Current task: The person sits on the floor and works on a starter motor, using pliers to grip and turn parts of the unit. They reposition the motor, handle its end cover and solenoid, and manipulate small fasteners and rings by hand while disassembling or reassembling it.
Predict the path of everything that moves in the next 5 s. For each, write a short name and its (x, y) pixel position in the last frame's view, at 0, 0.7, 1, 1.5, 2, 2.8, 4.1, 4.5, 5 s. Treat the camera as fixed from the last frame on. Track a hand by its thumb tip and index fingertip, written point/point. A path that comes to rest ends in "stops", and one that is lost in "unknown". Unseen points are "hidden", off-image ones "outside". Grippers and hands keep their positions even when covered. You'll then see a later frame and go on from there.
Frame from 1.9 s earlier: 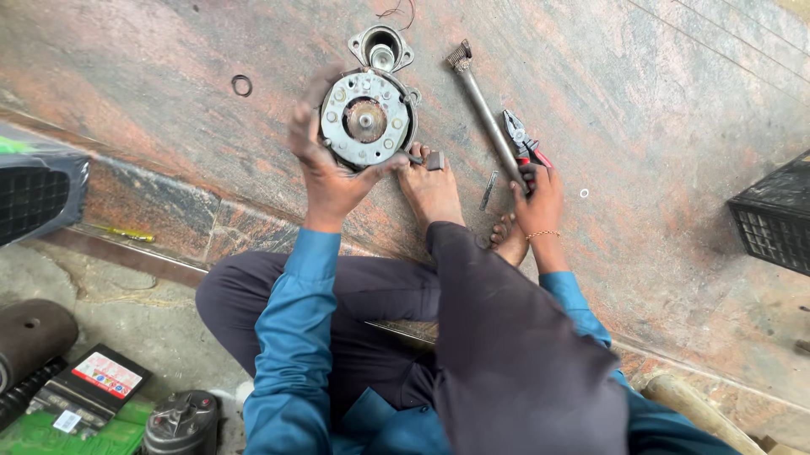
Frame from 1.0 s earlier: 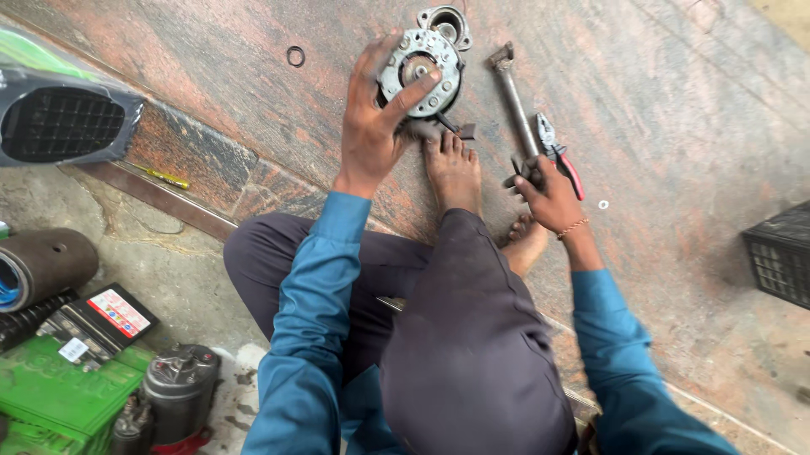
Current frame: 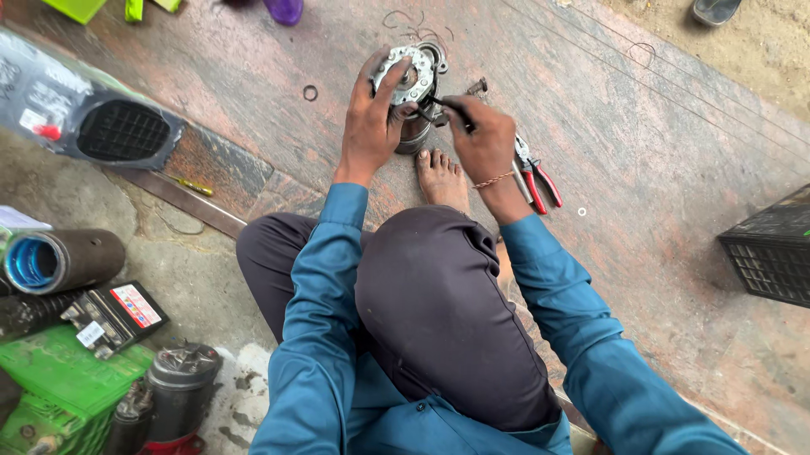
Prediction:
starter motor: (411, 91) (414, 91) (419, 91) (419, 88) (424, 91) (423, 90) (427, 92) (425, 95) (425, 101)
small flat metal blade: (448, 105) (448, 104) (457, 103) (460, 103) (458, 102) (455, 101) (455, 99) (457, 98) (463, 97)
left hand: (418, 101)/(406, 59) (410, 115)/(414, 50) (417, 115)/(418, 49) (414, 110)/(420, 49) (431, 114)/(428, 52) (430, 114)/(430, 52) (421, 102)/(417, 58) (423, 111)/(416, 72) (419, 110)/(419, 76)
right hand: (448, 111)/(447, 98) (445, 110)/(450, 105) (453, 109)/(457, 110) (459, 110)/(467, 103) (454, 103)/(457, 104) (454, 103)/(470, 105) (451, 100)/(464, 99) (458, 98)/(468, 98) (681, 17)/(665, 31)

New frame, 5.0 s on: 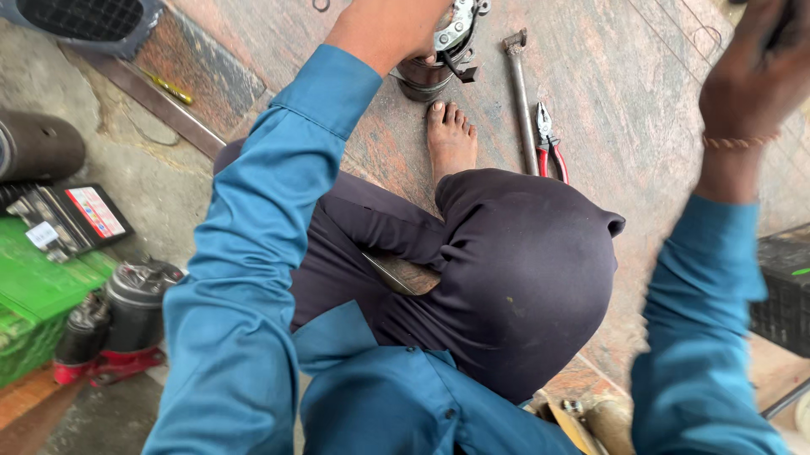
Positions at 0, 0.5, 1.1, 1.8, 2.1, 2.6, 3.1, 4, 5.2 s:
starter motor: (437, 44) (442, 31) (437, 31) (440, 33) (438, 30) (438, 30) (439, 34) hidden (443, 19)
small flat metal blade: (480, 49) (488, 48) (478, 46) (471, 51) (466, 47) (469, 47) (471, 48) (483, 43) (484, 31)
left hand: (428, 53)/(436, 11) (425, 42)/outside (436, 47)/outside (429, 51)/outside (430, 52)/(437, 1) (427, 36)/outside (430, 44)/outside unknown
right hand: (750, 8)/(726, 22) (496, 56)/(497, 52) (474, 50)/(483, 50) (471, 57)/(486, 63) (465, 50)/(481, 56) (472, 55)/(485, 60) (468, 49)/(486, 58) (495, 46)/(501, 59) (499, 28)/(508, 39)

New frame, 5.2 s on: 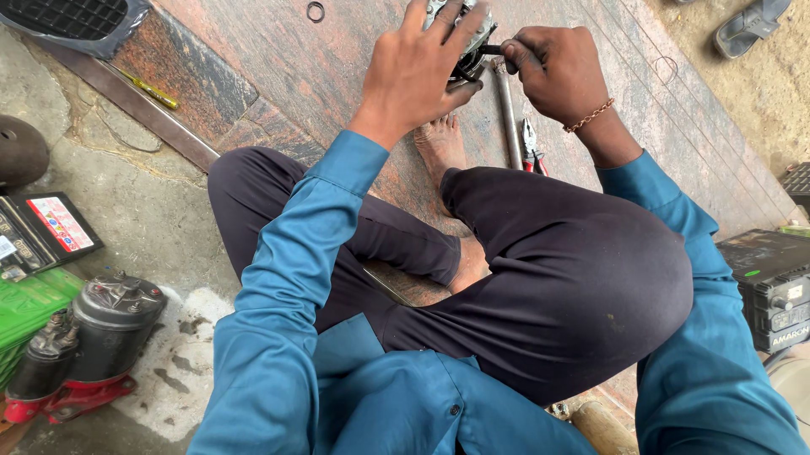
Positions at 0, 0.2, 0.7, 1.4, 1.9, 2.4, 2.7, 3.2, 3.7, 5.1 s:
red-handled pliers: (532, 150) (532, 150) (532, 150) (532, 150) (532, 150) (532, 150) (532, 161) (557, 135) (538, 93) (540, 85)
small flat metal blade: (495, 49) (495, 50) (493, 47) (488, 35) (522, 73) (485, 170) stops
left hand: (472, 82)/(471, 3) (475, 78)/(474, 45) (482, 77)/(462, 76) (480, 72)/(467, 84) (480, 72)/(468, 82) (482, 75)/(465, 91) (483, 74)/(466, 89) (484, 69)/(470, 81) (485, 74)/(475, 79) (490, 76)/(469, 85)
right hand: (509, 47)/(514, 58) (507, 47)/(514, 59) (510, 56)/(520, 75) (510, 68)/(524, 71) (543, 106)/(543, 114) (535, 187)/(548, 174) (524, 208)/(547, 182) (556, 179)/(547, 167) (554, 144)/(550, 147) (558, 147)/(552, 148)

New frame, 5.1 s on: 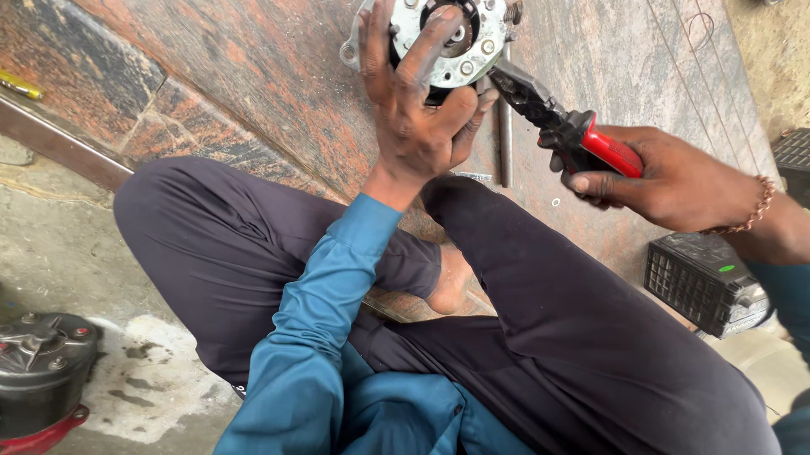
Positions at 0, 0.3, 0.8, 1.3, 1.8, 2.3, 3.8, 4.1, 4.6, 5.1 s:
starter motor: (443, 35) (444, 35) (439, 35) (435, 37) (411, 24) (412, 33) (408, 48) (410, 50) stops
red-handled pliers: (566, 126) (582, 112) (579, 110) (561, 126) (525, 134) (516, 138) (525, 134) (522, 133) (519, 132) (505, 144)
left hand: (498, 94)/(467, 97) (490, 90)/(456, 109) (490, 102)/(450, 115) (455, 101)/(420, 93) (413, 90)/(373, 74) (420, 99)/(407, 103) (437, 92)/(435, 106) (447, 94)/(426, 108) (459, 101)/(423, 89) (450, 101)/(429, 90)
right hand: (571, 184)/(561, 174) (574, 175)/(578, 167) (566, 176)/(579, 168) (541, 182)/(536, 161) (504, 190)/(497, 166) (498, 194)/(493, 171) (517, 186)/(507, 167) (518, 187)/(505, 167) (519, 182)/(516, 165) (504, 202)/(508, 177)

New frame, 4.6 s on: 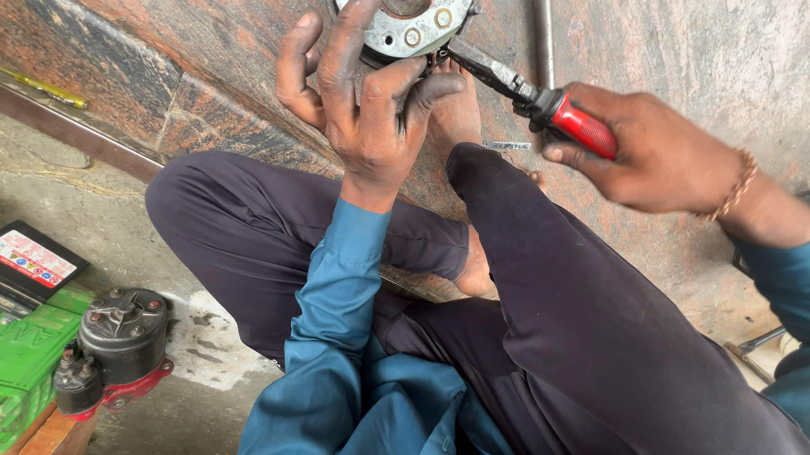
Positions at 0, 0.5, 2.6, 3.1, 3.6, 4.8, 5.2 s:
starter motor: (402, 15) (406, 17) outside outside stops
red-handled pliers: (538, 104) (520, 118) (507, 129) (489, 116) stops
left hand: (461, 71)/(416, 62) (454, 71)/(425, 62) (415, 45)/outside (401, 58)/outside (428, 82)/outside (370, 57)/outside (365, 67)/outside
right hand: (549, 159)/(547, 137) (527, 185)/(536, 153) (508, 161)/(528, 135) (512, 102)/(538, 48) (443, 76)/outside (450, 61)/outside (454, 61)/outside

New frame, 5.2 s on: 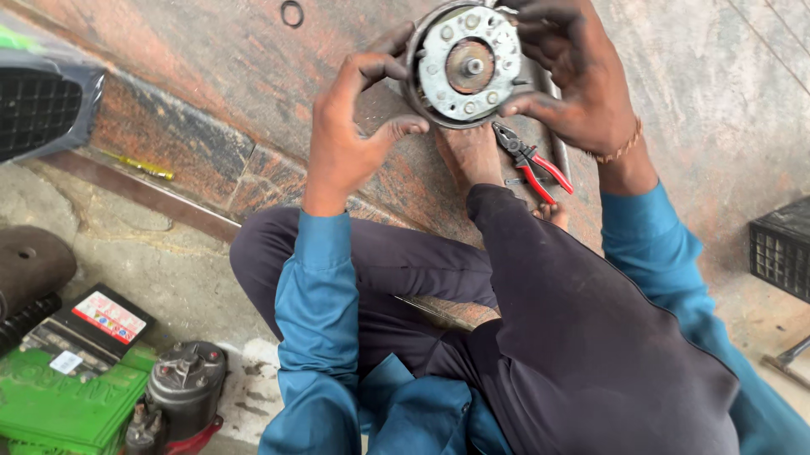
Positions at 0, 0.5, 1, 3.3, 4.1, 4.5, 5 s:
starter motor: (466, 66) (465, 66) (466, 66) hidden (442, 48) stops
left hand: (432, 128)/(397, 71) (464, 165)/(421, 92) (444, 146)/(425, 95) (483, 168)/(475, 144) (357, 55)/(351, 22) (356, 59)/(349, 23) (357, 63)/(342, 19)
right hand: (502, 118)/(525, 12) (512, 128)/(517, 26) (523, 136)/(520, 31) unknown

